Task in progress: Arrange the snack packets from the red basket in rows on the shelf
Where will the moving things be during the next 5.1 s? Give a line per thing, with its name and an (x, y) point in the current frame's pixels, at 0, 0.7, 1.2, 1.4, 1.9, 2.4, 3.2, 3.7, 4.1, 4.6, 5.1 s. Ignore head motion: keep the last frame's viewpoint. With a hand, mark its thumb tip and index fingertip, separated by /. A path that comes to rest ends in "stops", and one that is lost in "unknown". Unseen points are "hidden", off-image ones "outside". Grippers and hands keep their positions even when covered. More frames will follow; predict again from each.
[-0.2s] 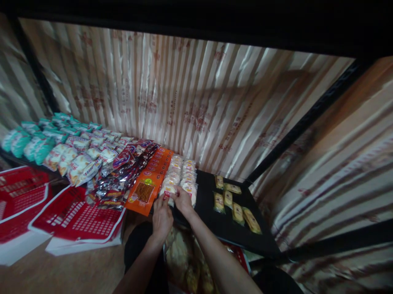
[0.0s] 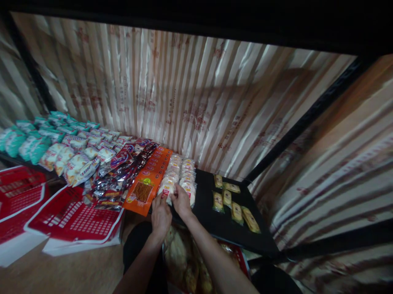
round white cake packet with red label: hidden hidden hidden hidden (215, 254) (203, 249) (187, 202) (188, 199) stops
left hand: (165, 204)/(168, 195) (167, 210)/(172, 203) (206, 275)/(218, 268) (208, 279)/(218, 273) (205, 266)/(205, 245) (194, 248)/(194, 244) (182, 220)/(188, 209) (183, 220)/(188, 208) (199, 264)/(205, 260) (196, 263)/(201, 249) (200, 252)/(202, 247)
right hand: (172, 194)/(173, 184) (204, 230)/(198, 221) (219, 264)/(220, 249) (219, 268)/(217, 252) (227, 256)/(221, 250) (211, 247)/(205, 245) (193, 203)/(191, 204) (198, 204)/(197, 202) (211, 253)/(206, 245) (209, 250)/(204, 241) (205, 247)/(200, 239)

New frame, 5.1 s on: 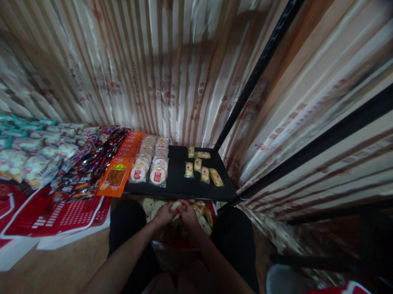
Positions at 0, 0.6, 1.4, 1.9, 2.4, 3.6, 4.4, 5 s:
round white cake packet with red label: (176, 208) (171, 215) (142, 187) (137, 177) (137, 176) (142, 171) stops
left hand: (175, 211)/(178, 207) (165, 217)/(170, 212) (133, 196)/(133, 186) (139, 187)/(138, 179) (140, 180)/(136, 174) (143, 175)/(141, 170) (144, 176)/(142, 169) (178, 220)/(184, 217)
right hand: (180, 207)/(177, 202) (179, 212)/(180, 197) (146, 187)/(147, 187) (143, 178)/(143, 177) (146, 170)/(144, 162) (156, 180)/(160, 167) (157, 174)/(161, 161) (199, 225)/(199, 213)

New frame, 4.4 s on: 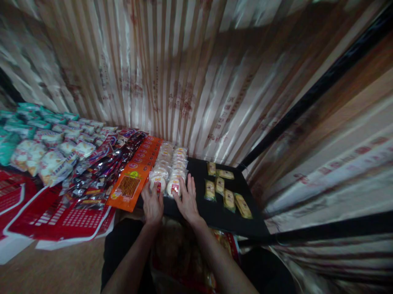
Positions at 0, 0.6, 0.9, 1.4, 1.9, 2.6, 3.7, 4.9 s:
round white cake packet with red label: hidden (211, 254) (213, 259) (219, 263) (185, 235) (156, 195) stops
left hand: (160, 192)/(158, 183) (195, 257)/(202, 253) (205, 283)/(208, 277) unknown
right hand: (175, 192)/(180, 178) (218, 265)/(218, 247) (223, 277)/(217, 257) (230, 262)/(218, 245) (193, 237)/(191, 224) (164, 197)/(163, 197) (212, 255)/(211, 241) (209, 245)/(205, 237)

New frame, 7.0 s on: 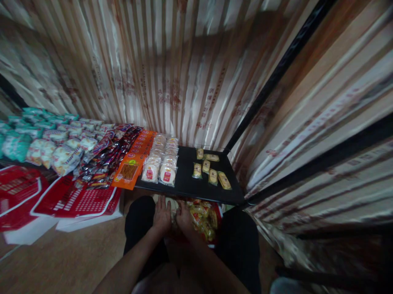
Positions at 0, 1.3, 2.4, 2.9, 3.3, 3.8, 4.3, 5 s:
round white cake packet with red label: (173, 208) (179, 202) (166, 179) (168, 176) (168, 174) stops
left hand: (169, 214)/(169, 203) (175, 202)/(177, 202) (165, 192)/(166, 181) (166, 188)/(166, 181) (165, 184)/(166, 175) (157, 172)/(154, 162) (160, 172)/(155, 161) (170, 225)/(170, 211)
right hand: (178, 209)/(176, 202) (186, 202)/(187, 195) (172, 180)/(169, 174) (172, 183)/(178, 170) (173, 179)/(179, 169) (171, 176)/(176, 166) (169, 176)/(175, 166) (172, 222)/(172, 212)

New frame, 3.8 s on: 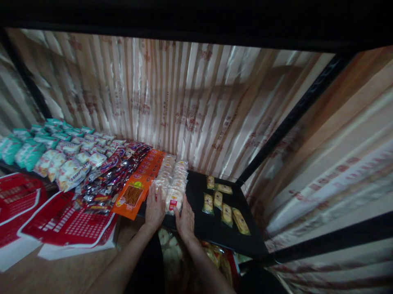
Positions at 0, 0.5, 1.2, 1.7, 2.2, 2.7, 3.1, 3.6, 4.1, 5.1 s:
round white cake packet with red label: hidden hidden (173, 262) (174, 265) (177, 262) (177, 254) (179, 237) (173, 234) (163, 235) (155, 202)
left hand: (163, 200)/(161, 188) (166, 200)/(162, 187) (172, 277)/(172, 254) (168, 276)/(173, 260) (173, 265)/(177, 260) (175, 250)/(172, 243) (171, 248)/(169, 240) (167, 245)/(166, 240) (155, 240)/(159, 237) (153, 209)/(152, 196)
right hand: (177, 207)/(183, 195) (176, 207)/(183, 196) (174, 272)/(175, 255) (179, 268)/(176, 257) (184, 257)/(178, 260) (182, 257)/(178, 249) (183, 244)/(184, 239) (176, 243)/(180, 233) (166, 239)/(167, 227) (159, 214)/(163, 202)

